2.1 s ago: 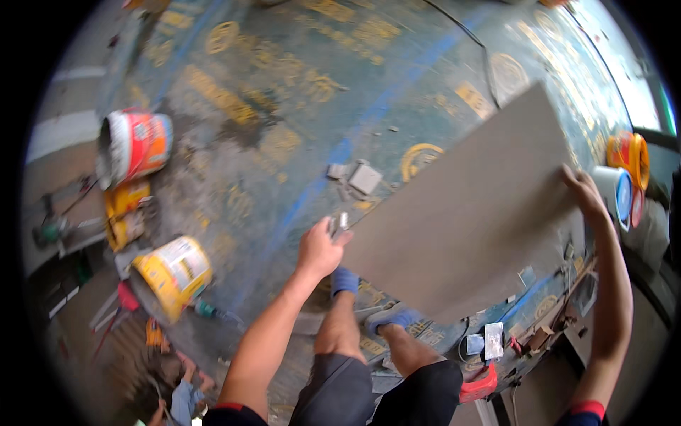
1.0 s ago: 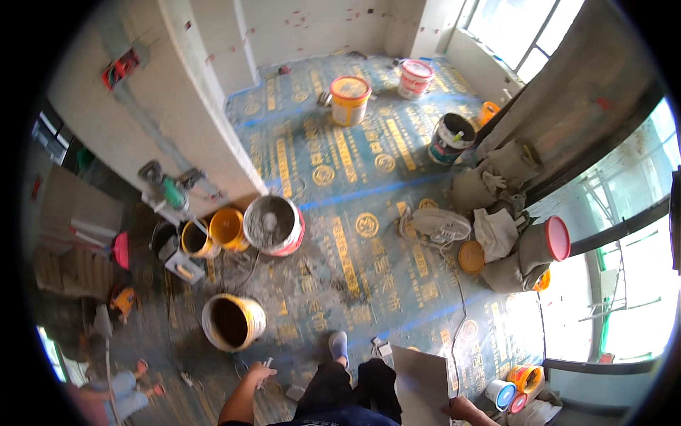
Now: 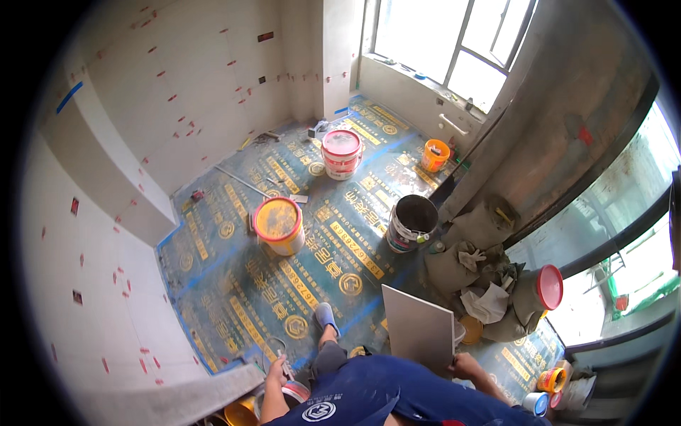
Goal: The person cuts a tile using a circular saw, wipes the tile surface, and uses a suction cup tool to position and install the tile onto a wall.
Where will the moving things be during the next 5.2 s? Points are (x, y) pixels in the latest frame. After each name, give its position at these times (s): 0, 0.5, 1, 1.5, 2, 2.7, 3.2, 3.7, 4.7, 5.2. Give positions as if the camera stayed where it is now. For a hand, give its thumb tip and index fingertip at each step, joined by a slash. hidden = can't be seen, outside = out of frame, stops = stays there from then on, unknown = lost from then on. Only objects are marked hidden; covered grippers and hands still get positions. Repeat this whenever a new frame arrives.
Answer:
large notched beige tile: (419, 330) (386, 249) (388, 187) (404, 129) (417, 112) (427, 97) (432, 95) (420, 66) (347, 135) (341, 142)
small tile offcut strips: (286, 370) (276, 233) (274, 229) (331, 118) (358, 115) (404, 90) (407, 87) (407, 87) hidden hidden
left hand: (282, 353)/(286, 361) (282, 224)/(279, 229) (281, 221)/(278, 226) (335, 120)/(331, 123) (364, 110)/(361, 113) (404, 87)/(400, 88) (406, 90)/(403, 94) (396, 102)/(399, 104) (365, 180)/(363, 184) (361, 177)/(368, 187)
right hand: (446, 368)/(451, 368) (407, 296)/(413, 303) (397, 229)/(403, 235) (407, 155)/(409, 162) (422, 132)/(425, 137) (437, 83)/(438, 87) (453, 74)/(454, 77) (447, 52)/(450, 55) (339, 123)/(341, 125) (332, 130)/(331, 132)

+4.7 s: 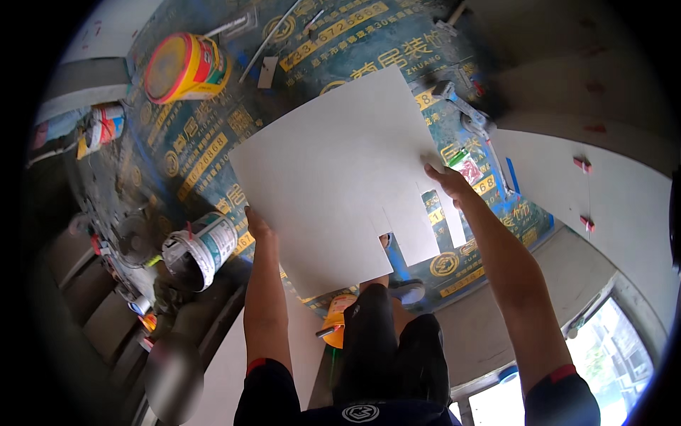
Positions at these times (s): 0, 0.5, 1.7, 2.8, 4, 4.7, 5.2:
large notched beige tile: (343, 181) (326, 163) stops
teal suction cup tool: hidden hidden hidden (656, 249) (648, 234) (524, 277) (391, 170)
left hand: (249, 201)/(261, 194) (265, 194)/(253, 202) (519, 272)/(522, 256) (508, 260)/(493, 251) (428, 326)/(414, 320) (369, 350)/(367, 347) (327, 381)/(330, 378)
right hand: (430, 165)/(447, 170) (422, 141)/(436, 140) (532, 324)/(536, 319) (655, 266)/(651, 250) (648, 232)/(644, 230) (527, 284)/(530, 280) (377, 178)/(393, 166)

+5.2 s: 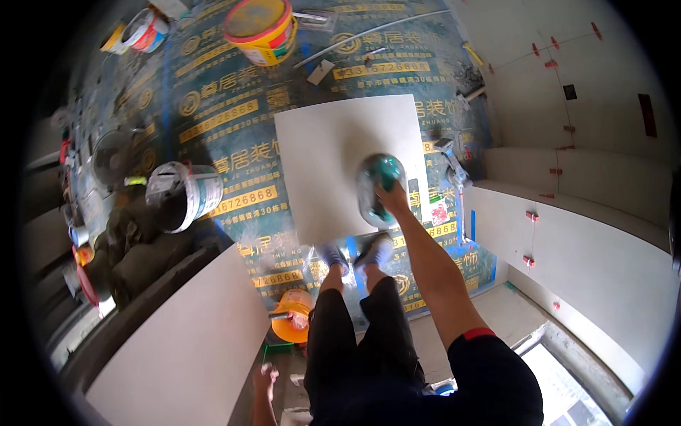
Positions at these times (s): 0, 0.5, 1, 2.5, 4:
teal suction cup tool: (381, 189) (340, 151) stops
yellow bucket with red-rimmed lid: (261, 29) (261, 29) (261, 29) (261, 29) (231, 52)
left hand: (273, 366)/(274, 365) (297, 380)/(299, 379) (288, 379)/(289, 378) (241, 105)/(241, 104) (206, 24)/(193, 27)
right hand: (377, 187)/(388, 183) (337, 153)/(351, 149) (342, 135)/(338, 153) (340, 310)/(339, 313) (246, 308)/(243, 310)

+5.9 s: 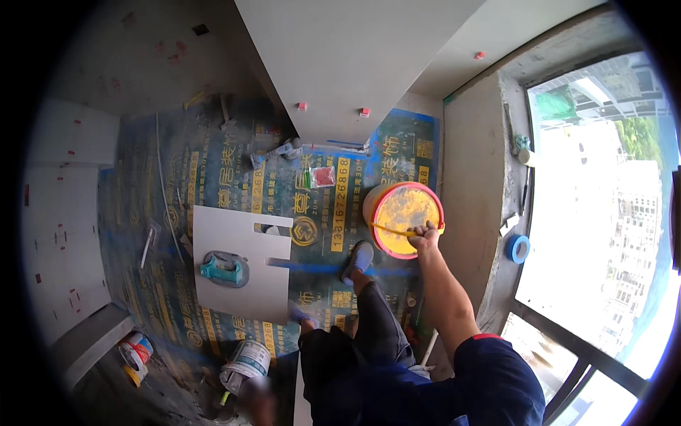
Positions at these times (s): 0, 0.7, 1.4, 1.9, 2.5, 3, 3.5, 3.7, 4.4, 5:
yellow bucket with red-rimmed lid: (403, 218) (418, 170) stops
left hand: (255, 389)/(259, 388) (244, 312)/(242, 314) (238, 286)/(238, 287) (251, 299)/(254, 312) stops
right hand: (429, 220)/(429, 227) (457, 200)/(449, 206) (227, 262)/(232, 255) (236, 272)/(241, 263) stops

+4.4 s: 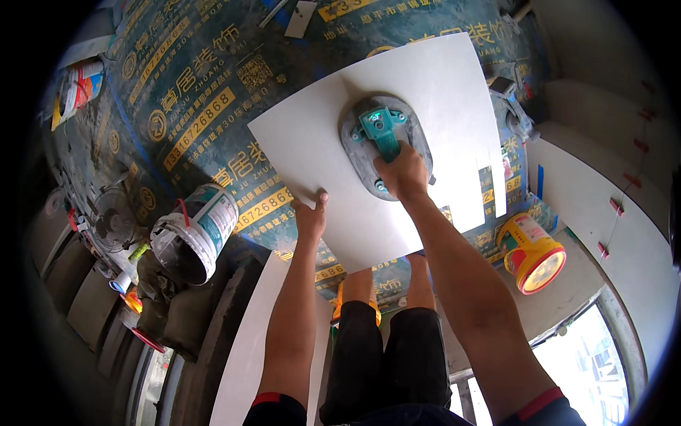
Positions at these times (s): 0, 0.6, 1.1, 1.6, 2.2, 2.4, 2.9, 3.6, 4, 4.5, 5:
large notched beige tile: (381, 149) (383, 152) (383, 154) (383, 153) (379, 151) (366, 141) (429, 199) (565, 377) (611, 413) hidden hidden
teal suction cup tool: (385, 144) (385, 146) (385, 146) (384, 146) (381, 146) (362, 142) (452, 255) outside hidden hidden hidden
left hand: (327, 192)/(297, 198) (329, 195)/(302, 202) (329, 197)/(302, 203) (330, 198)/(304, 205) (324, 198)/(299, 198) (330, 217)/(317, 212) (315, 262)/(308, 251) (508, 361)/(508, 348) (575, 413)/(583, 400) outside/(594, 424) unknown
right hand: (379, 160)/(393, 154) (382, 162)/(394, 158) (380, 165)/(395, 157) (382, 166)/(393, 161) (375, 164)/(389, 155) (369, 163)/(377, 166) (419, 280)/(430, 262) outside outside unknown

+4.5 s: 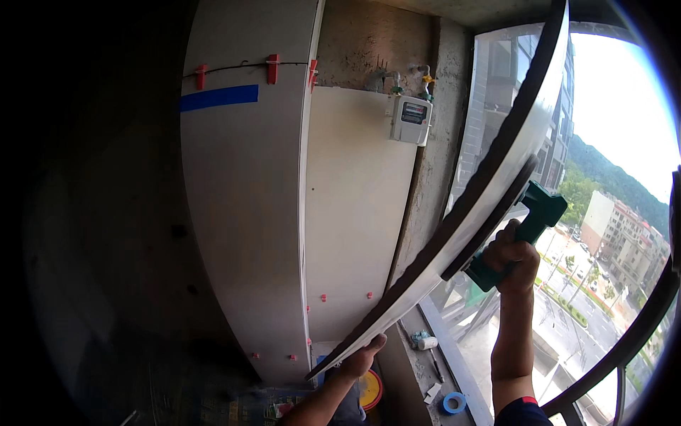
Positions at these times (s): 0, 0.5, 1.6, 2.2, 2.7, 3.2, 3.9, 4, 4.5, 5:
large notched beige tile: (479, 213) (460, 128) (428, 52) (425, 20) (413, 14) outside (393, 6) (392, 7) (388, 9) (385, 11)
teal suction cup tool: (511, 229) (527, 137) (476, 50) (460, 15) (450, 6) outside (427, 1) (425, 1) (415, 1) (410, 2)
left hand: (380, 336)/(378, 318) (417, 259)/(422, 246) (366, 74)/(366, 79) (371, 50)/(370, 52) (361, 47)/(361, 49) (356, 52)/(354, 52) (353, 50)/(353, 51) (353, 50)/(352, 52) (346, 46)/(347, 48) (340, 48)/(342, 49)
right hand: (508, 249)/(510, 241) (529, 150)/(527, 143) (497, 29)/(499, 31) (474, 1)/(475, 1) outside (443, 2)/(443, 2) outside/(428, 2) outside/(426, 1) outside outside

